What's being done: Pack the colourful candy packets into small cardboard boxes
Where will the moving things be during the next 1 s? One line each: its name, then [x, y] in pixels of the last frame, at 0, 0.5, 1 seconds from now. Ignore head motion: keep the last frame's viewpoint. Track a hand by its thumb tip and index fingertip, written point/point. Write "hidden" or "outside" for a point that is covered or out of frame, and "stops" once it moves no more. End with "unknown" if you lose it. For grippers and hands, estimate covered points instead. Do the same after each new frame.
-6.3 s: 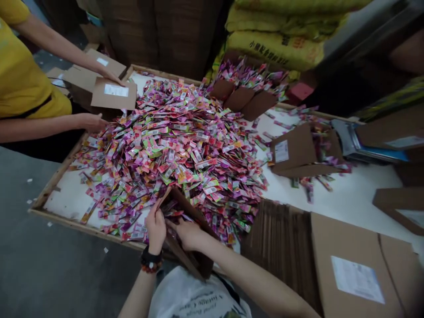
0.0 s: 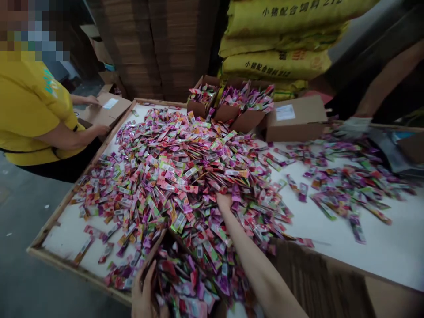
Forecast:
small cardboard box with label: [189, 278] [177, 292] [171, 287]
bunch of colourful candy packets: [195, 269] [173, 298] [179, 294]
right hand: [213, 190]/[216, 193] [185, 307]/[177, 283] outside/[161, 292]

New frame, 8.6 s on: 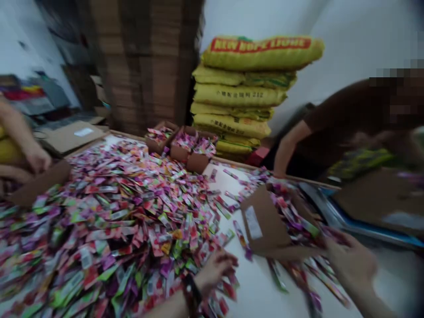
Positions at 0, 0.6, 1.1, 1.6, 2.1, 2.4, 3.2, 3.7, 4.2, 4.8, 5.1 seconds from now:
open cardboard box of candy: [200, 155] [199, 153] [214, 157] [243, 169] [248, 172] stops
open cardboard box of candy: [182, 147] [182, 147] [182, 147] [182, 147] [212, 154] [229, 164] [224, 165] stops
open cardboard box of candy: [161, 139] [161, 134] [169, 133] [187, 140] [187, 141] [204, 149] [199, 150] stops
left hand: [235, 260]/[237, 261] [159, 146]/[161, 143] [169, 146]/[169, 146] [187, 152]/[188, 154] [190, 151]/[191, 152] [206, 157]/[207, 160] [168, 273]/[176, 271] unknown
right hand: [317, 228]/[311, 221] [205, 162]/[206, 153] [223, 165]/[224, 164] [253, 171]/[258, 164] [219, 161]/[217, 157] [234, 169]/[232, 164] outside/[314, 307] unknown

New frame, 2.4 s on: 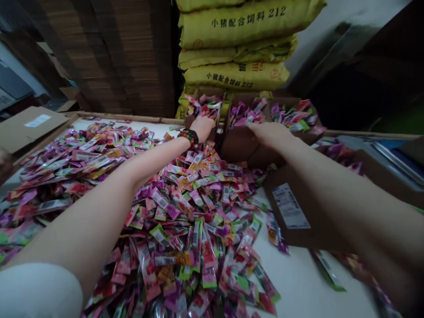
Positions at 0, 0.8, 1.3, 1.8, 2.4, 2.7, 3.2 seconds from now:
left hand: [209, 126]/[211, 130] outside unknown

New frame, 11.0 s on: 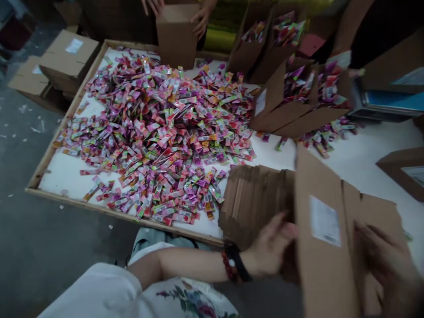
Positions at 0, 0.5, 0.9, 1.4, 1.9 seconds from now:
flat-packed cardboard box with label: [344, 243] [209, 225] [123, 199] [124, 203] [114, 210]
left hand: [294, 230]/[295, 209] [135, 195]/[138, 180] unknown

